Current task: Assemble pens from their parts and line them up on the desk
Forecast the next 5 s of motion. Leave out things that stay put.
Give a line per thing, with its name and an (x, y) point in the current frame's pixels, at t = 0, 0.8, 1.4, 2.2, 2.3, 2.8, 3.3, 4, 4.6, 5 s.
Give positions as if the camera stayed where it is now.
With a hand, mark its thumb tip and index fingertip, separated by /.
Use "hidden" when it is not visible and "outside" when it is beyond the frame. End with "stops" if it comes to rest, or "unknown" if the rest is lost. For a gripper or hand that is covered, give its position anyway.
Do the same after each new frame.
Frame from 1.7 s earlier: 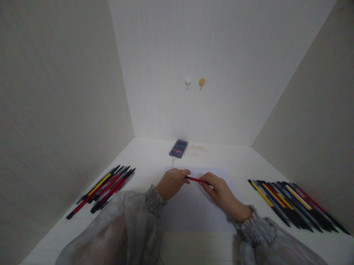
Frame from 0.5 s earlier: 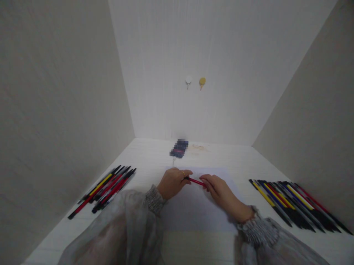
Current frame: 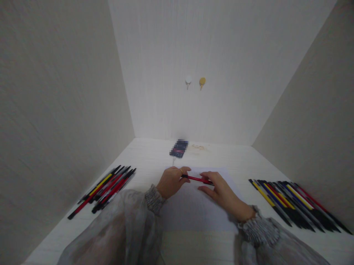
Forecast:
red pen with black grip: (196, 179) (195, 179) (201, 173) (200, 177) (201, 177) (200, 179) (200, 178) (198, 180) (219, 172) (229, 181)
left hand: (190, 180)/(190, 170) (190, 182)/(189, 170) (183, 169)/(182, 166) (186, 172)/(184, 167) (186, 172)/(184, 167) (186, 171)/(186, 168) (186, 171)/(186, 167) (185, 168)/(184, 166) (191, 177)/(189, 171) (187, 179)/(186, 176)
right hand: (203, 184)/(200, 176) (203, 184)/(200, 180) (208, 179)/(208, 177) (205, 183)/(207, 178) (206, 183)/(208, 182) (206, 179)/(206, 191) (204, 180)/(204, 186) (201, 185)/(202, 187) (233, 161)/(230, 162) (241, 164)/(239, 168)

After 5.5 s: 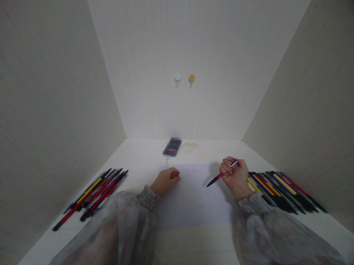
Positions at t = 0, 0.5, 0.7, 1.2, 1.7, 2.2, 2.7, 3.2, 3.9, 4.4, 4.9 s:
red pen with black grip: (221, 174) (222, 173) (222, 167) (212, 161) (215, 169) (209, 171) (208, 171) (220, 169) (218, 165) (218, 165) (215, 163)
left hand: (180, 178)/(181, 175) (185, 193)/(184, 179) stops
right hand: (234, 158)/(231, 161) (236, 156)/(231, 160) (231, 154)/(232, 161) (214, 159)/(212, 161) (204, 165)/(202, 167) (197, 170)/(198, 175) (198, 170)/(200, 175) (207, 163)/(207, 168) (236, 155)/(219, 164) (239, 154)/(224, 168) (219, 156)/(213, 157)

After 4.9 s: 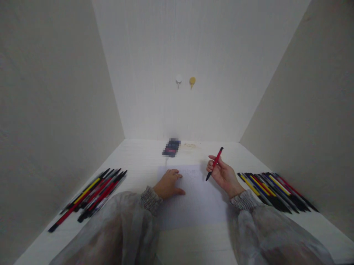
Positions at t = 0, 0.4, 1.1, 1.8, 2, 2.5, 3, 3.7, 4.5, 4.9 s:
red pen with black grip: (215, 163) (213, 168) (246, 184) (246, 184) (247, 186) (250, 190) stops
clear pen front barrel: hidden hidden hidden hidden hidden hidden hidden (145, 160) (173, 165) (172, 168)
clear pen rear barrel with clip: hidden hidden hidden hidden hidden hidden hidden (145, 184) (193, 165) (193, 167)
black ink refill: hidden hidden hidden hidden hidden hidden hidden (145, 169) (181, 165) (181, 167)
small black pen plunger: hidden hidden hidden hidden hidden hidden hidden (146, 193) (199, 165) (198, 166)
left hand: (186, 195)/(183, 177) (185, 194)/(183, 177) (185, 193)/(183, 177) (185, 194)/(183, 178) (185, 193)/(183, 178) (172, 181)/(171, 172) (107, 199)/(106, 200) (148, 173)/(146, 178) (171, 166)/(170, 164) (170, 168)/(170, 168)
right hand: (218, 157)/(212, 158) (213, 163)/(211, 163) (248, 185)/(248, 184) (248, 185)/(248, 186) (236, 176)/(238, 179) (190, 170)/(192, 174) (189, 175)/(191, 180) (189, 176)/(191, 180) (201, 162)/(198, 167) (200, 162)/(199, 169)

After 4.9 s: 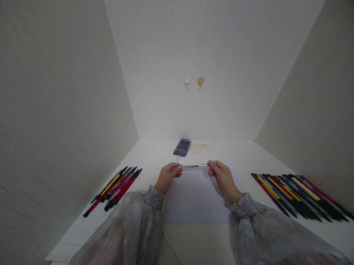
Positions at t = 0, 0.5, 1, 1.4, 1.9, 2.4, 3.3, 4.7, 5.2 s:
clear pen rear barrel with clip: (204, 166) (205, 163) (207, 171) (207, 174) (208, 175) (207, 174) (225, 169) hidden hidden
black ink refill: (191, 166) (191, 168) (192, 172) (192, 172) (192, 173) (191, 172) (191, 175) stops
small black pen plunger: (209, 165) (209, 163) hidden hidden hidden hidden (216, 173) (211, 177) (215, 179)
left hand: (181, 167)/(181, 167) (181, 166)/(182, 177) (183, 168)/(183, 175) (185, 170)/(183, 172) stops
right hand: (211, 161)/(210, 168) (212, 163)/(210, 161) (210, 173)/(209, 171) (209, 174)/(209, 173) (210, 172)/(208, 174) (209, 174)/(210, 174) (226, 169)/(224, 169) (212, 178)/(210, 179) (220, 175)/(219, 178)

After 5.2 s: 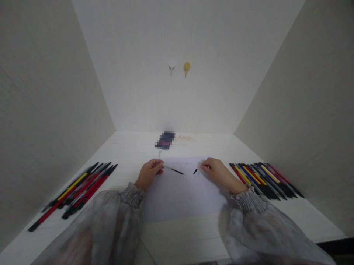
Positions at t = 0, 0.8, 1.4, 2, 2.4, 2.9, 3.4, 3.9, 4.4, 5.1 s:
black ink refill: (174, 169) (174, 170) (175, 169) (188, 171) (188, 170) (182, 169) (179, 176) (189, 173) stops
small metal spring: hidden hidden hidden hidden hidden hidden (169, 168) (170, 173) (171, 178) (174, 177)
left hand: (164, 163)/(164, 163) (164, 163)/(164, 163) (164, 163)/(164, 162) (159, 162)/(162, 160) (166, 169)/(166, 164) (165, 161)/(166, 160) (169, 162)/(169, 167) (176, 177)/(170, 178) (171, 167)/(168, 169) (163, 172)/(159, 176)
right hand: (201, 167)/(200, 170) (200, 166)/(198, 167) (195, 168)/(194, 171) (193, 174)/(192, 176) (193, 175)/(192, 176) (186, 177)/(185, 178) (183, 183)/(181, 185) (191, 177)/(190, 173) (190, 175)/(188, 171) (175, 187)/(174, 181)

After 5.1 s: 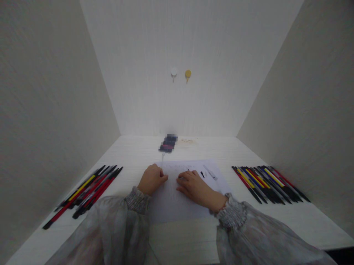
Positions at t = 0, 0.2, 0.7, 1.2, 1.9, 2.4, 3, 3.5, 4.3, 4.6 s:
black ink refill: (189, 172) (189, 172) (189, 172) (193, 177) (190, 173) (185, 177) (185, 177) (185, 173) (183, 177) (183, 178)
small metal spring: (178, 180) (179, 180) (179, 180) (178, 174) (177, 163) (179, 165) (183, 169) (184, 166) (181, 171) (181, 171)
left hand: (167, 175)/(163, 179) (167, 174)/(163, 177) (163, 164)/(159, 168) (184, 181)/(176, 180) (176, 160)/(178, 166) (178, 162)/(182, 167) (183, 166)/(185, 170) (172, 176)/(162, 178) (174, 159)/(176, 160) (174, 160)/(176, 160)
right hand: (178, 189)/(177, 184) (183, 182)/(180, 177) (215, 161)/(211, 163) (195, 181)/(196, 180) (191, 181)/(192, 183) (188, 185)/(190, 185) (186, 183)/(184, 181) (187, 182)/(186, 181) (185, 186)/(185, 185) (185, 186)/(185, 186)

